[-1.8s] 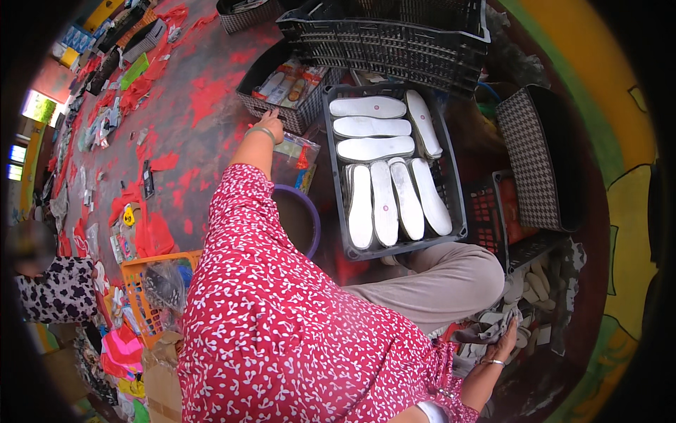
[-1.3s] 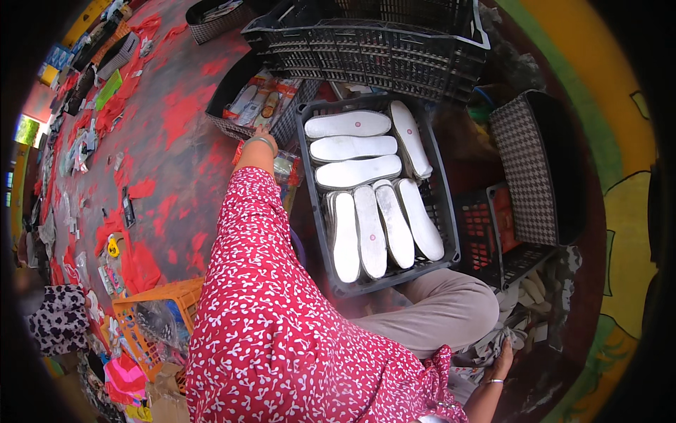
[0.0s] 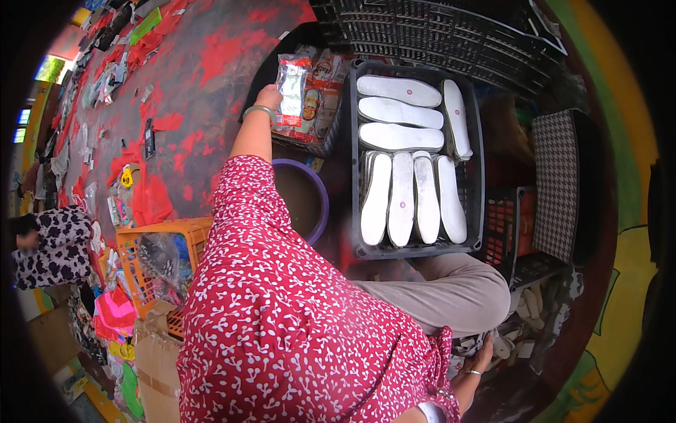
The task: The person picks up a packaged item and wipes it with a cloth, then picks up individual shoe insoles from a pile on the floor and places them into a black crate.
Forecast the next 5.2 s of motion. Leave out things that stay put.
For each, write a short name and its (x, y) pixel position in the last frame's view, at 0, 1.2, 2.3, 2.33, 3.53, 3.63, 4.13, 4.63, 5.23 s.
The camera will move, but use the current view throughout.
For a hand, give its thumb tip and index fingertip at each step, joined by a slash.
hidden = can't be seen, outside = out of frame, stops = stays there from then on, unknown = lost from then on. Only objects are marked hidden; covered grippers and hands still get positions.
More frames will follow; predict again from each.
red and clear insole packet: (292, 89) (312, 92) hidden hidden hidden hidden hidden hidden hidden
grey cloth: (465, 349) (455, 351) (467, 402) (467, 403) (516, 347) (516, 346) (507, 333) (505, 338) (509, 347)
small white plastic basket: hidden hidden (432, 378) (432, 378) (432, 378) (433, 380) (422, 365) (435, 379) (442, 386)
left hand: (280, 95)/(286, 92) (311, 85)/(307, 79) (469, 400)/(468, 398) (470, 401)/(468, 399) (532, 342)/(525, 341) (532, 341)/(526, 340) (530, 328)/(525, 324) (523, 334)/(516, 332) (523, 345)/(517, 341)
right hand: (492, 334)/(485, 327) (481, 353)/(475, 342) (464, 411)/(475, 403) (464, 411)/(475, 404) (449, 360)/(447, 367) (453, 368)/(448, 376) (436, 373)/(433, 377) (439, 364)/(433, 366) (434, 362)/(429, 362)

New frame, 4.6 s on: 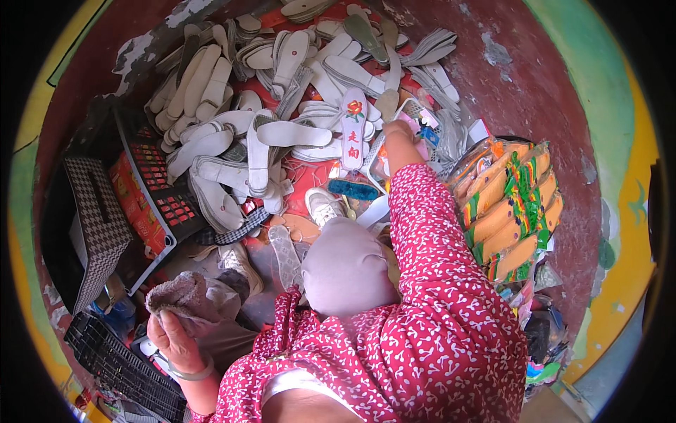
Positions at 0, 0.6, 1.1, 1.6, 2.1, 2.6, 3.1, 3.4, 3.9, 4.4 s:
grey cloth: (192, 302) (189, 314) (191, 315) (191, 316) (192, 314) (191, 296) (196, 301) (197, 307) (197, 313) (191, 321)
bundle of white insoles with red stamp: hidden (448, 138) (448, 133) (419, 122) (282, 148) (311, 144) stops
tied bundle of white insoles: hidden hidden hidden hidden hidden (455, 138) (450, 133) (430, 84) (253, 113) (250, 133)
left hand: (161, 311)/(172, 304) (164, 329)/(173, 314) (163, 328)/(171, 316) (164, 330)/(169, 314) (165, 331)/(171, 318) (158, 310)/(167, 298) (167, 312)/(176, 304) (167, 318)/(174, 309) (169, 326)/(176, 319) (169, 330)/(179, 326)
right hand: (388, 125)/(396, 128) (384, 141)/(390, 144) (424, 141)/(447, 143) (403, 133)/(408, 126) (366, 101)/(380, 88) (464, 140)/(471, 151) (446, 136)/(455, 144) (407, 107)/(419, 101) (274, 134)/(281, 125) (356, 177)/(362, 160)

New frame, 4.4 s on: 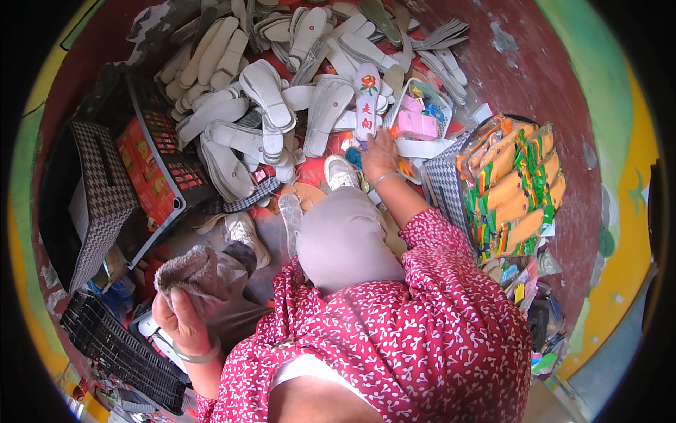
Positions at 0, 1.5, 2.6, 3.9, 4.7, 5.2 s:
grey cloth: (199, 279) (210, 273) (232, 293) (138, 398) (156, 351) (149, 301)
white insole with grey-green underside: (425, 148) hidden (406, 215) (204, 279) (222, 246) (194, 239)
left hand: (173, 289)/(184, 286) (182, 278)/(190, 270) (188, 260)/(191, 253) (153, 268)/(161, 254) (138, 268)/(141, 254) (217, 268)/(190, 238)
right hand: (367, 149)/(373, 134) (409, 128)/(412, 118) (434, 179)/(418, 182) (176, 256)/(166, 233) (157, 205)/(162, 207) (179, 165)/(179, 176)

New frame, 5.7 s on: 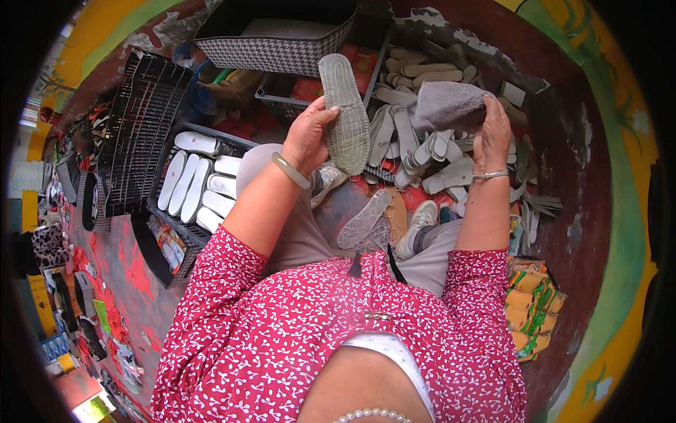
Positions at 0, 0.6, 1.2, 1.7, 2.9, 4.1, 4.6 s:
grey cloth: (449, 107) (444, 106) (357, 107) (372, 111) hidden hidden hidden
white insole with grey-green underside: (344, 114) (332, 44) (326, 49) (351, 54) (356, 59) (381, 57) (383, 56)
white insole: hidden hidden (407, 130) (404, 130) (393, 128) (402, 64) (402, 67)
left hand: (338, 109)/(348, 95) (322, 39)/(326, 27) (319, 41)/(323, 32) (342, 45)/(345, 36) (346, 48)/(352, 40) (384, 56)/(400, 48) (400, 65)/(406, 57)
right hand: (488, 96)/(478, 92) (455, 92)/(451, 87) (359, 144)/(358, 139) (409, 138)/(411, 137) (407, 148)/(410, 142) (428, 92)/(427, 79) (420, 99)/(425, 89)

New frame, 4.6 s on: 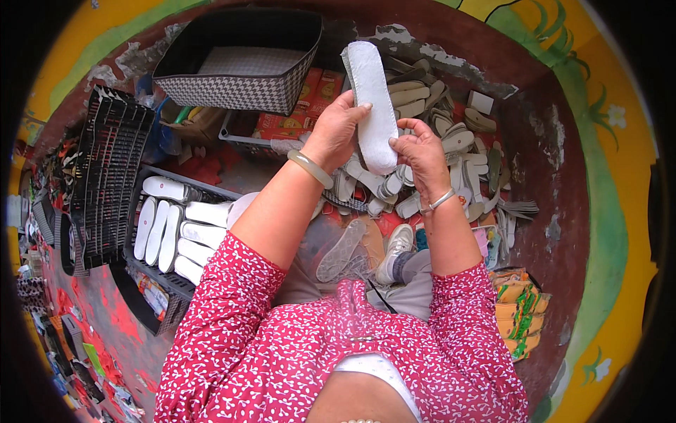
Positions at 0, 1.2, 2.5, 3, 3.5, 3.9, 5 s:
bundle of white insoles with red stamp: hidden hidden (425, 197) (383, 232) (375, 235) stops
white insole with grey-green underside: (352, 95) hidden hidden hidden hidden hidden (402, 153)
white insole: (373, 107) (412, 159) (403, 134) (413, 139) (417, 139) (403, 154) (384, 122)
white insole: hidden hidden (441, 174) (441, 174) (432, 178) (468, 197) (456, 186)
left hand: (371, 104)/(376, 93) (407, 175)/(421, 133) (384, 127)/(386, 122) (389, 135)/(387, 132) (393, 142)/(393, 140) (395, 152)/(400, 147) (382, 143)/(394, 128)
right hand: (392, 139)/(396, 125) (441, 151)/(432, 148) (401, 203)/(401, 211) (384, 230)/(388, 242) (420, 190)/(424, 183) (456, 202)/(453, 200) (477, 176)/(471, 169)

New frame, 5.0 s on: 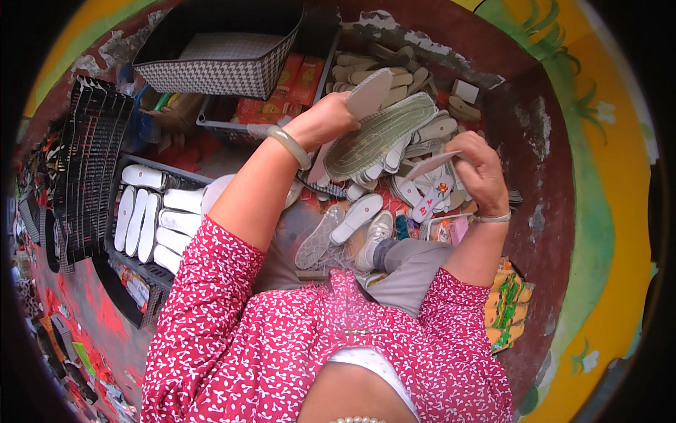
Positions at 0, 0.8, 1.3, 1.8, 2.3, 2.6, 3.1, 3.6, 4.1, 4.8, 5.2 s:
white insole with grey-green underside: (380, 135) (362, 144) (367, 120) hidden hidden hidden hidden hidden hidden hidden hidden
white insole: (361, 104) (380, 113) hidden hidden hidden hidden hidden hidden hidden hidden hidden
white insole: (433, 165) (375, 159) (436, 116) (386, 96) (376, 122) (394, 145) (402, 151) (350, 109) (347, 99) (335, 95) (342, 111)
left hand: (360, 125)/(373, 111) (384, 133)/(388, 134) (339, 65)/(386, 83) (373, 81)/(407, 104) (375, 85)/(397, 101) (405, 135)/(414, 127) (403, 144)/(415, 132) (334, 79)/(338, 70) (330, 70)/(339, 65) (318, 71)/(329, 60) (325, 90)/(329, 75)
right hand: (458, 160)/(452, 153) (401, 155)/(403, 138) (445, 112)/(450, 107) (374, 123)/(380, 115) (390, 113)/(390, 107) (428, 91)/(419, 91) (429, 94)/(417, 86) (376, 113)/(358, 119) (358, 123)/(347, 126) (412, 107)/(415, 85) (425, 184)/(425, 184)

